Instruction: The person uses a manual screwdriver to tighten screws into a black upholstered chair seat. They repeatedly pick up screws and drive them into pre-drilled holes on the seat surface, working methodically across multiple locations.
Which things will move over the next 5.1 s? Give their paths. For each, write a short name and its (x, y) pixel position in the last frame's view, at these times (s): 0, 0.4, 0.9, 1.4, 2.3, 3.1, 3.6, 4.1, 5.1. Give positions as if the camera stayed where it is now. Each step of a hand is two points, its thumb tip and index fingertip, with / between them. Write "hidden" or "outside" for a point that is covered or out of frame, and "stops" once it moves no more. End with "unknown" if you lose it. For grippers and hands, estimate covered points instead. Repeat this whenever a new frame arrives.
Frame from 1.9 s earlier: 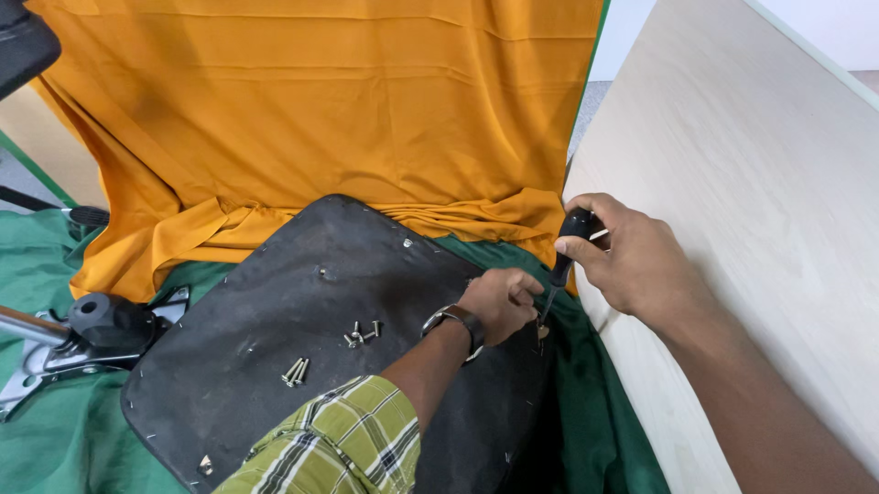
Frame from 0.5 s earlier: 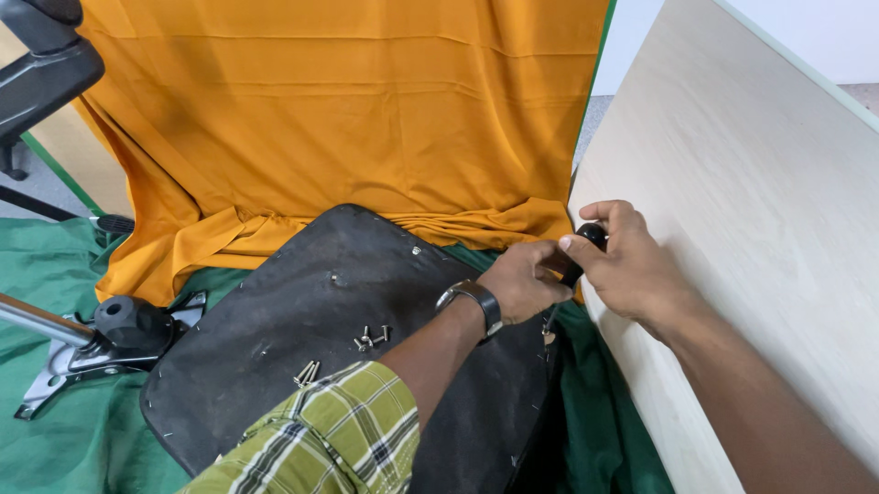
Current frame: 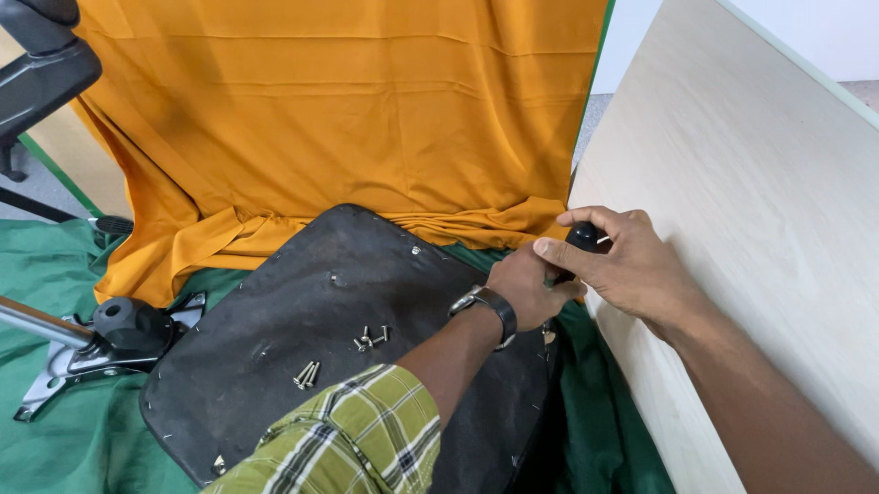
black-handled screwdriver: (571, 263) (571, 265) (556, 266) (568, 270) (555, 274) (560, 277) (560, 277) (555, 274) (563, 267)
left hand: (581, 291)/(573, 278) (578, 309)/(544, 281) (569, 294)/(560, 279) (570, 311)/(550, 281) (573, 310)/(541, 279) (568, 314)/(560, 270) (570, 310)/(548, 282) (566, 302)/(545, 282) (567, 290)/(562, 262)
right hand: (545, 250)/(565, 238) (569, 244)/(596, 237) (545, 252)/(547, 222) (564, 251)/(577, 215) (542, 260)/(556, 243) (546, 260)/(568, 226) (536, 260)/(557, 254) (536, 259)/(556, 245) (563, 247)/(565, 222)

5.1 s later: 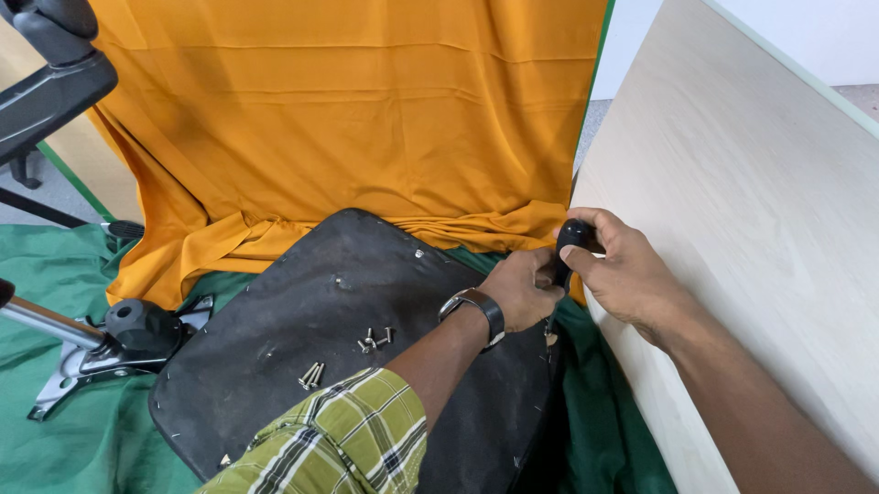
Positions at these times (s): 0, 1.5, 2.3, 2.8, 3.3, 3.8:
left hand: (568, 291)/(564, 263) (568, 292)/(558, 277) (576, 303)/(553, 280) (569, 294)/(551, 283) (568, 288)/(558, 268) (569, 293)/(566, 270)
right hand: (564, 248)/(566, 224) (559, 247)/(569, 230) (539, 263)/(553, 264) (537, 255)/(551, 234) (555, 243)/(566, 223) (561, 248)/(564, 219)

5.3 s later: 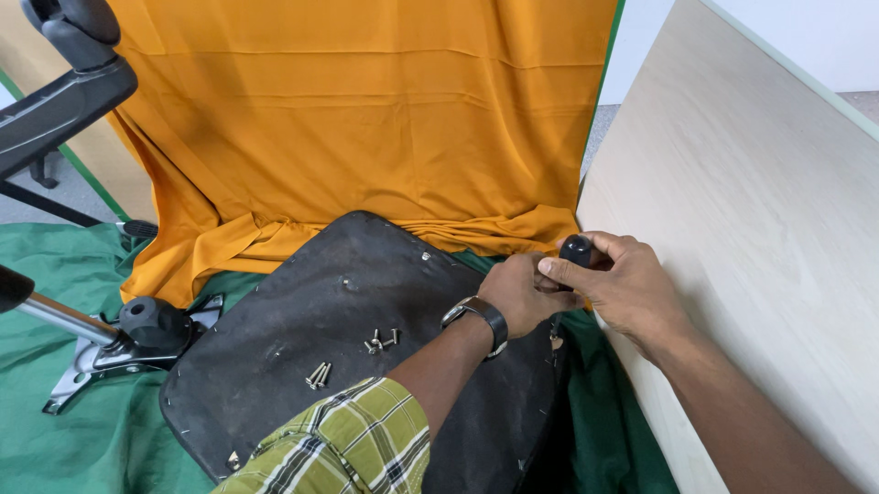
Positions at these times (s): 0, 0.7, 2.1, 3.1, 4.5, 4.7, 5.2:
left hand: (578, 302)/(562, 290) (576, 305)/(555, 283) (576, 302)/(565, 274) (567, 296)/(552, 278) (559, 292)/(558, 278) (565, 290)/(554, 278) (565, 291)/(564, 258)
right hand: (548, 267)/(553, 267) (553, 266)/(562, 272) (561, 254)/(573, 231) (552, 258)/(565, 229) (565, 246)/(568, 223) (548, 247)/(556, 229) (558, 250)/(564, 223)

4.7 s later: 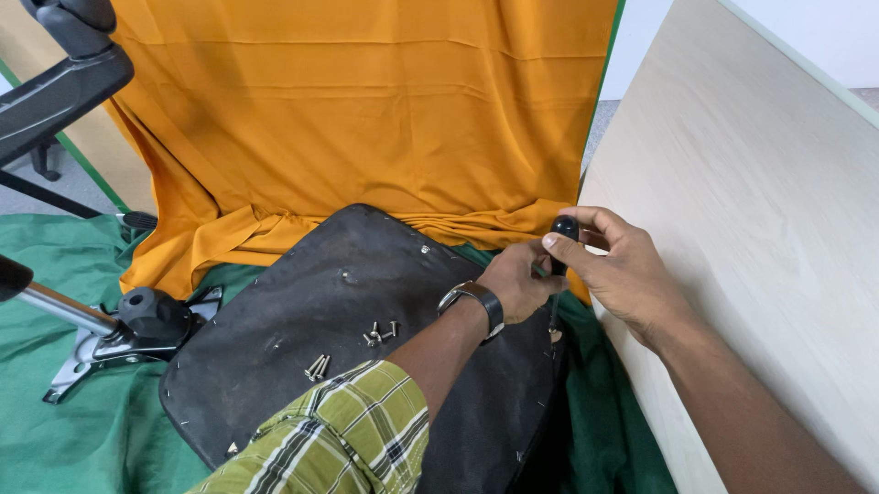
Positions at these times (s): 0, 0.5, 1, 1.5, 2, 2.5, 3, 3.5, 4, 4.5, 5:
left hand: (566, 285)/(556, 273) (567, 286)/(565, 252) (573, 293)/(554, 287) (566, 287)/(548, 284) (574, 286)/(574, 267) (577, 293)/(553, 288) (577, 290)/(553, 295) (570, 278)/(566, 263) (567, 285)/(569, 263) (585, 297)/(554, 273) (580, 294)/(552, 293)
right hand: (550, 240)/(559, 223) (560, 244)/(567, 217) (544, 247)/(557, 236) (550, 244)/(553, 230) (572, 234)/(566, 223) (560, 237)/(563, 231) (548, 248)/(558, 234) (568, 238)/(572, 221) (571, 247)/(583, 220) (565, 247)/(575, 227) (560, 251)/(572, 235)

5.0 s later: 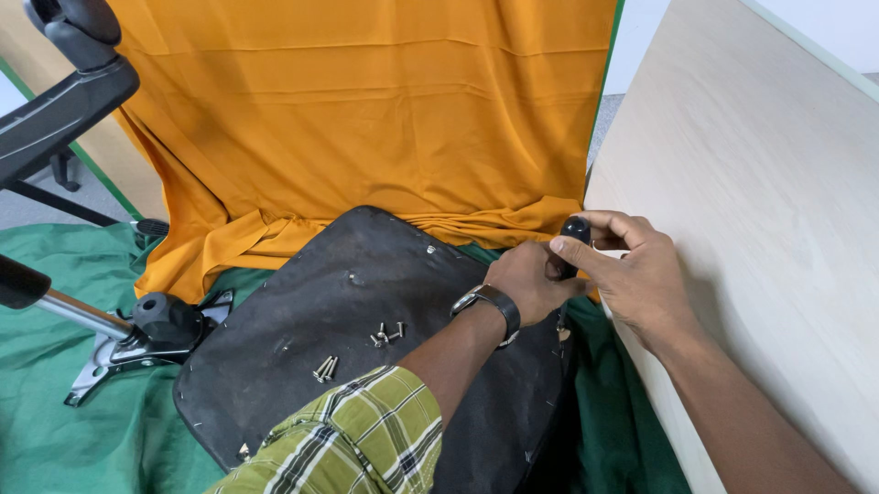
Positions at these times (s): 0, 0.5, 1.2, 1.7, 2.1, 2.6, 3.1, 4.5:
left hand: (586, 292)/(558, 291) (584, 289)/(559, 284) (588, 292)/(572, 274) (582, 286)/(561, 268) (575, 280)/(570, 254) (579, 291)/(569, 261) (590, 300)/(564, 282) (587, 293)/(572, 270)
right hand: (564, 248)/(576, 231) (548, 251)/(568, 229) (557, 248)/(574, 232) (549, 248)/(566, 234) (567, 236)/(573, 211) (566, 240)/(567, 226) (545, 256)/(563, 247) (559, 248)/(569, 235)

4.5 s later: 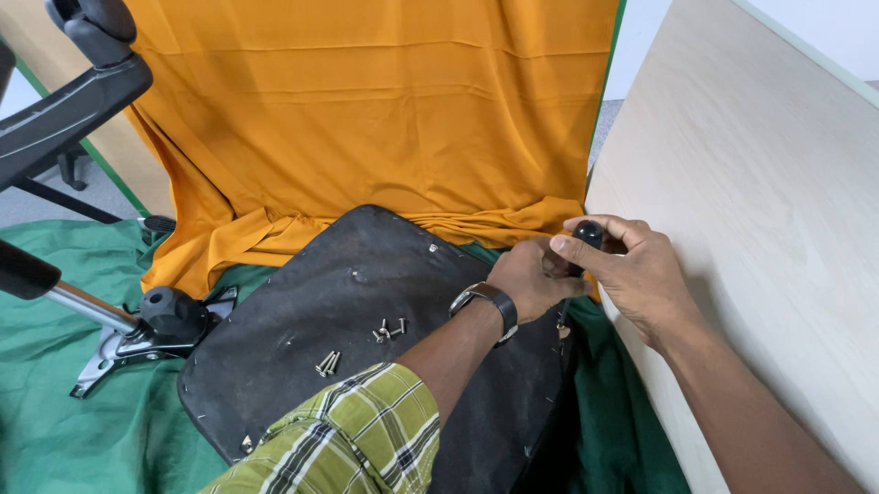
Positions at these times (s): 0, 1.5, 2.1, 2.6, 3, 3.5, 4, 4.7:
left hand: (587, 291)/(573, 269) (598, 284)/(572, 267) (596, 277)/(572, 266) (593, 273)/(561, 265) (591, 292)/(568, 272) (600, 292)/(565, 264) (582, 289)/(560, 273) (587, 288)/(560, 268)
right hand: (560, 246)/(570, 234) (569, 245)/(586, 235) (568, 243)/(586, 237) (570, 234)/(583, 227) (573, 237)/(591, 211) (568, 241)/(579, 225) (553, 246)/(574, 233) (548, 253)/(570, 241)

